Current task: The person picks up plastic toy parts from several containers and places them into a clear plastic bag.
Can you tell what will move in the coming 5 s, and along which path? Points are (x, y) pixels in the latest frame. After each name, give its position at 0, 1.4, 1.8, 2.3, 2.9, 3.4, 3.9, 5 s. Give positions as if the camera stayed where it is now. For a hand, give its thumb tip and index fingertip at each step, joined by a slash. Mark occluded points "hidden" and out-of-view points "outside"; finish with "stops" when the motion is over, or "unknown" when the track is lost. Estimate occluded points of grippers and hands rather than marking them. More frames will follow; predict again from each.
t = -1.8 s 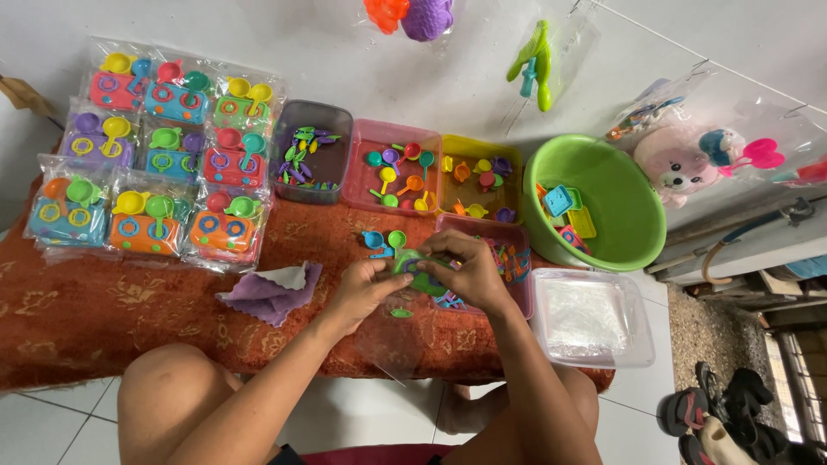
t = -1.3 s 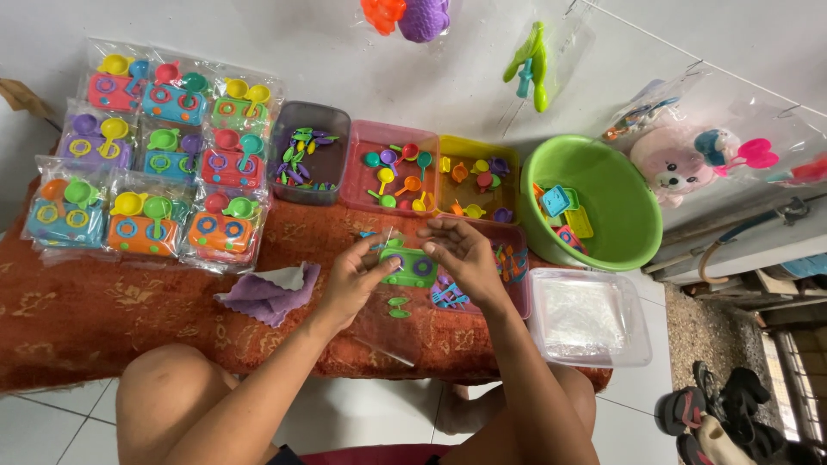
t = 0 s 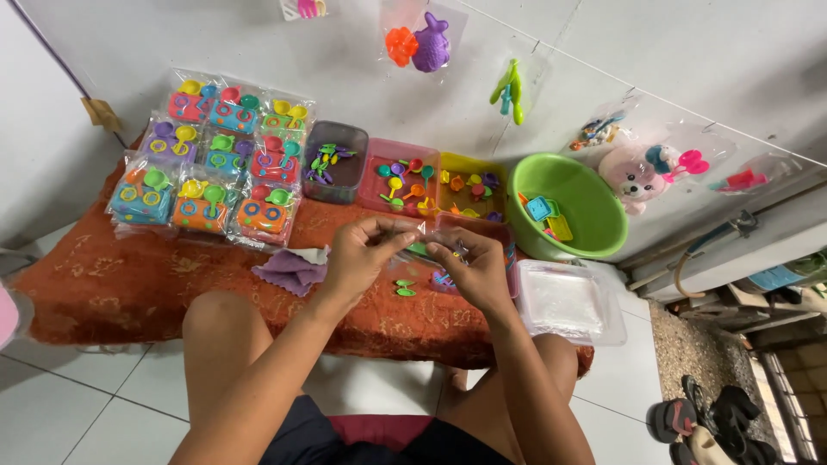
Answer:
clear plastic bag: (416, 249) (449, 232) (423, 202) (406, 165) (413, 171) (393, 175) (360, 165) (407, 206)
green toy stove: (424, 249) (427, 259) (418, 253) (410, 207) (418, 216) (402, 213) (368, 218) (384, 241)
pair of small green toy vegetables: (404, 288) (404, 288) (404, 288) (404, 288) (404, 288) (405, 283) (406, 277) (462, 181)
left hand: (418, 235)/(415, 223) (413, 260)/(417, 252) (409, 231)/(409, 231) (393, 183)/(394, 177) (402, 191)/(401, 185) (401, 190)/(382, 169) (362, 161)/(376, 162) (407, 203)/(415, 207)
right hand: (428, 246)/(428, 238) (462, 203)/(458, 202) (439, 210)/(448, 188) (415, 230)/(421, 210) (424, 220)/(426, 212) (395, 231)/(394, 226) (407, 260)/(404, 252) (465, 180)/(473, 166)

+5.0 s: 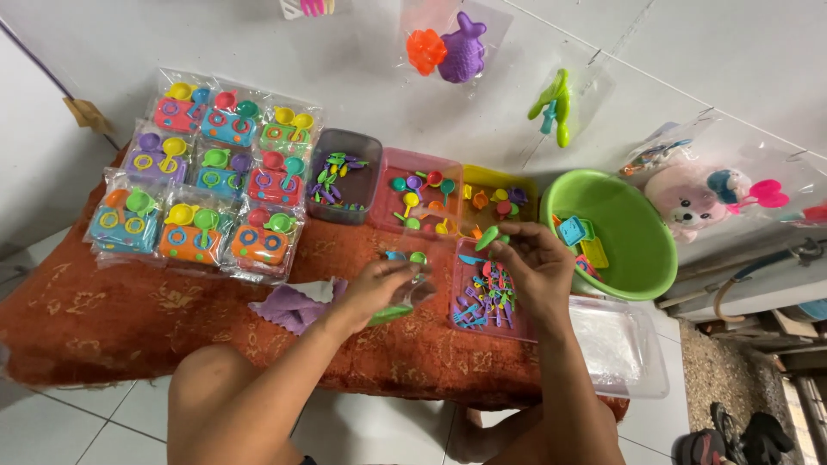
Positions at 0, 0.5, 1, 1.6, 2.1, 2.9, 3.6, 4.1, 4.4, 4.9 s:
clear plastic bag: (420, 269) (430, 282) (435, 288) (440, 283) (462, 273) (458, 272) (464, 250) (472, 240) (468, 242) (476, 236)
green toy stove: (392, 313) (402, 332) (405, 340) (418, 338) (434, 315) (437, 336) (439, 317) (441, 305) (441, 311) (441, 298)
pair of small green toy vegetables: (487, 238) (463, 245) (452, 272) (444, 266) (462, 263) (448, 288) (446, 280) (442, 278) stops
left hand: (420, 268)/(430, 269) (444, 295)/(449, 293) (447, 297)/(451, 289) (448, 290)/(454, 285) (451, 331)/(456, 307) (447, 323)/(446, 314) (438, 307)/(441, 300) (427, 295)/(433, 288) (433, 295)/(431, 286) (433, 287)/(448, 282)
right hand: (493, 246)/(503, 229) (469, 249)/(475, 239) (466, 254)/(463, 268) (454, 260)/(451, 243) (470, 252)/(464, 248) (461, 264)/(456, 251) (458, 257)/(455, 252) (448, 267)/(451, 256) stops

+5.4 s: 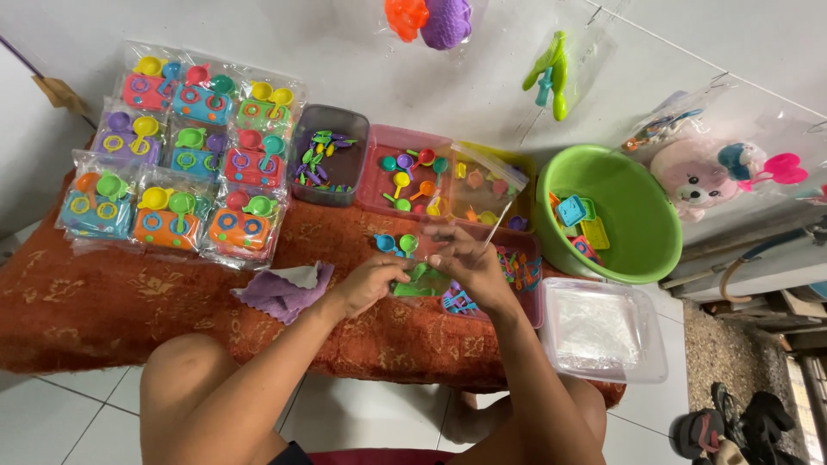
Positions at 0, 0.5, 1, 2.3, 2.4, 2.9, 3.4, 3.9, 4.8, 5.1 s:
clear plastic bag: (463, 213) (461, 216) (459, 215) (386, 181) (384, 181) (374, 176) (399, 203) (442, 238) (449, 253) (450, 253)
green toy stove: (421, 282) (419, 282) (422, 284) (374, 251) (372, 251) (367, 250) (381, 271) (400, 297) (410, 302) (412, 301)
pair of small green toy vegetables: (424, 273) (423, 273) (421, 280) (366, 250) (365, 250) (364, 249) (379, 270) (399, 296) hidden hidden
small pink toy utensil: hidden hidden hidden hidden hidden hidden hidden (504, 207) (485, 212) (487, 215)
left hand: (421, 278)/(439, 263) (417, 278)/(430, 263) (430, 280)/(440, 266) (370, 204)/(381, 209) (371, 200)/(381, 213) (359, 200)/(375, 203) (382, 223)/(393, 228) (414, 264)/(420, 258) (421, 279)/(430, 279) (419, 285)/(428, 285)
right hand: (426, 263)/(429, 266) (423, 265)/(428, 268) (440, 238)/(431, 244) (411, 276)/(403, 271) (405, 279)/(400, 278) (404, 283)/(404, 278) (448, 233)/(451, 226) (512, 206)/(517, 204) (497, 210)/(499, 219) (497, 216)/(500, 223)

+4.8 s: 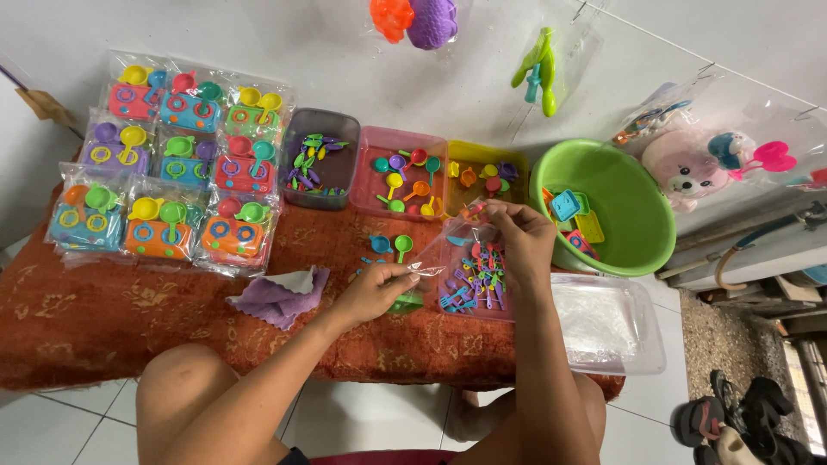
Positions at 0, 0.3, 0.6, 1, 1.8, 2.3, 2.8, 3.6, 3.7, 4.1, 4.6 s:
clear plastic bag: (443, 252) (444, 252) (443, 249) (441, 246) (439, 247) (442, 240) (428, 217) (406, 208) (405, 214) (411, 212) (442, 213)
green toy stove: (406, 302) (408, 301) (408, 299) (408, 302) (408, 311) (410, 312) (408, 290) (407, 277) stops
small pink toy utensil: (478, 209) (480, 212) (481, 214) (473, 215) (452, 228) (428, 283) (425, 264) (413, 248) (413, 247) (415, 247) (419, 251)
left hand: (416, 278)/(425, 278) (415, 284)/(424, 284) (415, 287)/(424, 284) (420, 279)/(428, 275) (422, 260)/(426, 256) (420, 273)/(425, 262) (412, 281)/(419, 252) (408, 263)/(411, 251) (406, 265)/(410, 251) (404, 266)/(410, 251) (398, 263)/(407, 248)
right hand: (489, 207)/(492, 216) (490, 212)/(493, 220) (491, 212)/(492, 217) (486, 210)/(484, 203) (463, 211)/(454, 211) (456, 214)/(446, 218) (430, 272)/(431, 249) (424, 248)/(425, 247) (424, 246)/(425, 246) (426, 243)/(427, 250) (421, 251)/(427, 251)

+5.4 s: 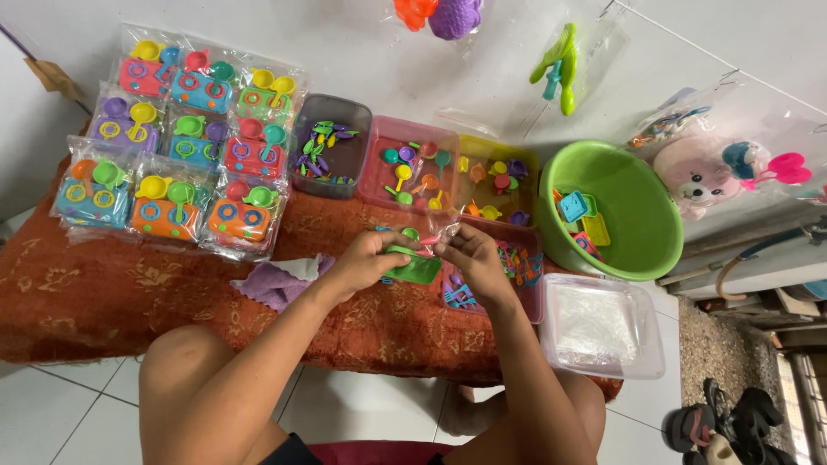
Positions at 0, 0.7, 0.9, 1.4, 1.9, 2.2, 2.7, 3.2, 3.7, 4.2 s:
clear plastic bag: (439, 204) (421, 194) (419, 192) (417, 194) (431, 189) (440, 185) (383, 211) (354, 201) (356, 209) (368, 203)
green toy stove: (413, 267) (412, 262) (413, 261) (411, 258) (411, 258) (411, 252) (378, 275) (351, 255) stops
small pink toy utensil: (429, 240) (423, 239) (422, 235) (422, 246) (419, 259) (419, 256) (386, 275) hidden hidden hidden
bunch of blue toy cutlery: hidden hidden hidden hidden (380, 276) (380, 276) (380, 276) (380, 276) (368, 276) (401, 277)
left hand: (404, 257)/(415, 244) (409, 251)/(416, 240) (408, 248)/(414, 238) (409, 251)/(414, 238) (409, 253)/(415, 236) (412, 252)/(417, 230) (370, 195)/(391, 185) (348, 183)/(364, 178) (345, 183)/(365, 180) (359, 191)/(365, 182)
right hand: (434, 247)/(439, 239) (431, 245)/(432, 239) (432, 238)/(428, 245) (430, 233)/(431, 249) (428, 234)/(430, 232) (435, 234)/(436, 232) (408, 261)/(406, 240) (371, 283)/(368, 267) (378, 292)/(375, 285) (415, 282)/(408, 260)

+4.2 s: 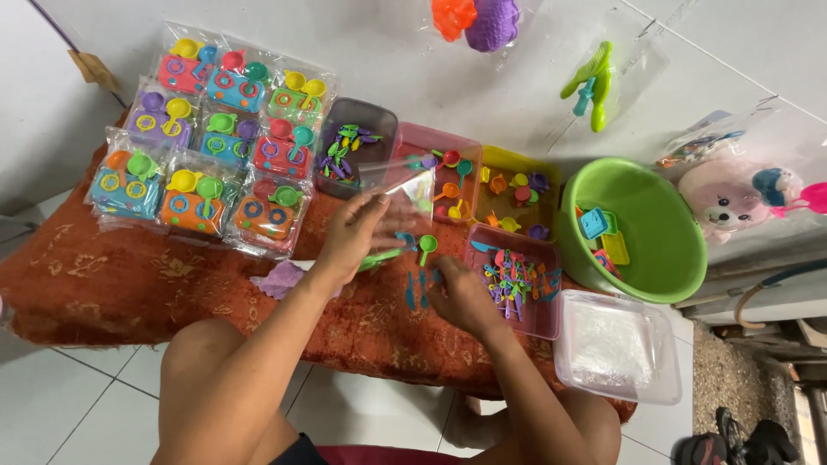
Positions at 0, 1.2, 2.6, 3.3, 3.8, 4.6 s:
clear plastic bag: (394, 211) (444, 263) (446, 264) (443, 261) (434, 262) (480, 255)
green toy stove: (379, 260) (418, 306) (417, 309) (418, 305) (414, 305) (443, 312)
bunch of blue toy cutlery: (421, 285) (536, 209) (469, 251) (455, 259) (454, 255) (474, 272)
left hand: (387, 199)/(392, 190) (457, 265)/(464, 251) (441, 254)/(447, 239) (450, 262)/(454, 238) (448, 256)/(455, 233) (456, 306)/(470, 291)
right hand: (433, 291)/(427, 268) (561, 223)/(566, 220) (486, 249)/(497, 233) (474, 247)/(480, 235) (451, 253)/(454, 237) (484, 241)/(484, 223)

